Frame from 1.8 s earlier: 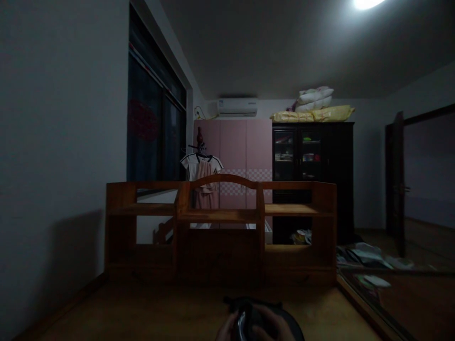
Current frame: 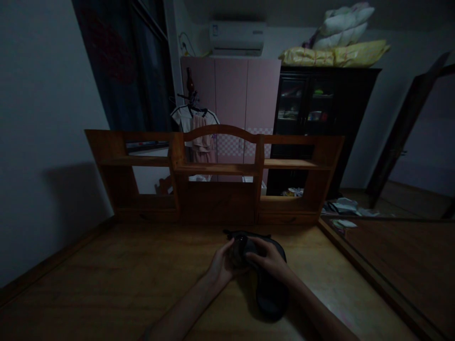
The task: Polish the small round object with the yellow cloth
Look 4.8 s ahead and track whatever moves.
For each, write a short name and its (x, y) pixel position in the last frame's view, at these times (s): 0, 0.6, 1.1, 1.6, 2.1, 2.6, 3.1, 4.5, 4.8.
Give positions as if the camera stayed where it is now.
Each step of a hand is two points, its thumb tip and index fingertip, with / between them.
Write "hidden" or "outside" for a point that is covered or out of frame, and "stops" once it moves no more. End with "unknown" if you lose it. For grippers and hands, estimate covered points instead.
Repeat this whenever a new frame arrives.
yellow and dark gray cloth: (269, 274) (269, 275) (267, 276) (268, 275) (267, 274) (266, 273) (267, 268) (267, 265) (268, 264)
left hand: (234, 240)/(243, 242) (236, 240)/(245, 244) (238, 240)/(247, 248) (234, 236)/(251, 248) (234, 237)/(249, 249) (230, 236)/(250, 247) (231, 238)/(245, 244) (230, 236)/(240, 239) (229, 235)/(240, 239)
right hand: (249, 255)/(247, 238) (250, 251)/(248, 240) (251, 246)/(248, 241) (246, 260)/(244, 241) (250, 248)/(245, 247) (245, 264)/(242, 240) (242, 261)/(238, 240) (244, 264)/(239, 241) (247, 257)/(242, 238)

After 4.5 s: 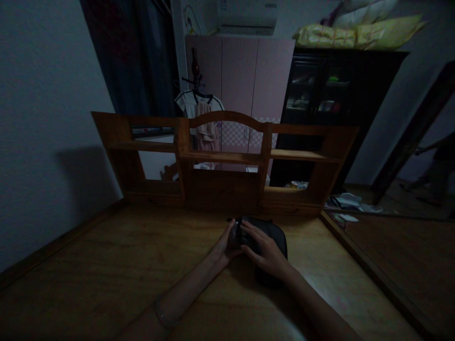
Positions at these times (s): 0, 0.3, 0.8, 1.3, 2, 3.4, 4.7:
right hand: (247, 248)/(243, 227) (250, 242)/(246, 224) (255, 236)/(253, 243) (252, 241)/(248, 224) (245, 252)/(247, 223) (248, 247)/(244, 226) (245, 250)/(233, 238)

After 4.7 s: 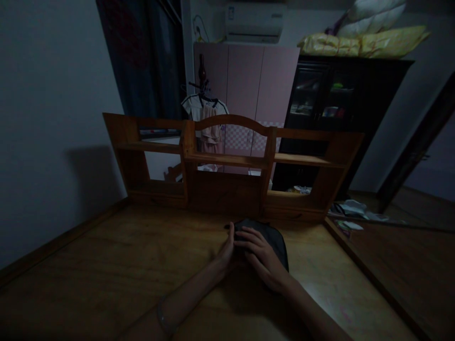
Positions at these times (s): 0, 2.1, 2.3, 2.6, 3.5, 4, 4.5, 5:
small round glass object: (238, 243) (241, 236) (244, 236) (251, 242) (244, 240) (242, 235) (237, 235) (236, 236)
yellow and dark gray cloth: (268, 249) hidden (303, 235) (274, 242) (274, 245) (271, 237) (267, 237) (265, 236)
left hand: (232, 228)/(250, 234) (233, 222)/(249, 230) (235, 224)/(247, 230) (254, 249)/(254, 233) (242, 229)/(248, 232) (235, 227)/(244, 231) (233, 227)/(239, 228) (235, 227)/(238, 228)

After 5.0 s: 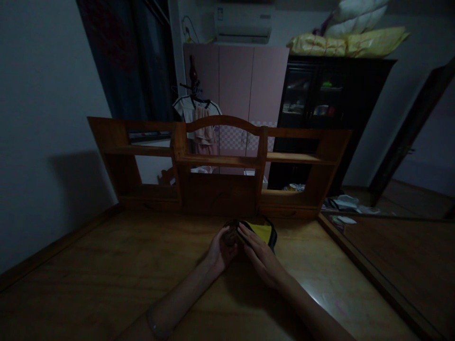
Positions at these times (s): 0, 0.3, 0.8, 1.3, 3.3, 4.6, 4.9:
small round glass object: (230, 237) (232, 234) (238, 234) (241, 234) hidden (235, 235) (237, 235)
left hand: (229, 228)/(232, 229) (234, 229)/(237, 230) (246, 245)/(244, 230) (247, 246)/(245, 230) unknown
right hand: (247, 248)/(241, 229) (249, 245)/(244, 226) (252, 239)/(247, 224) (255, 238)/(249, 226) (253, 247)/(244, 236) (252, 251)/(240, 241) (254, 246)/(245, 235)

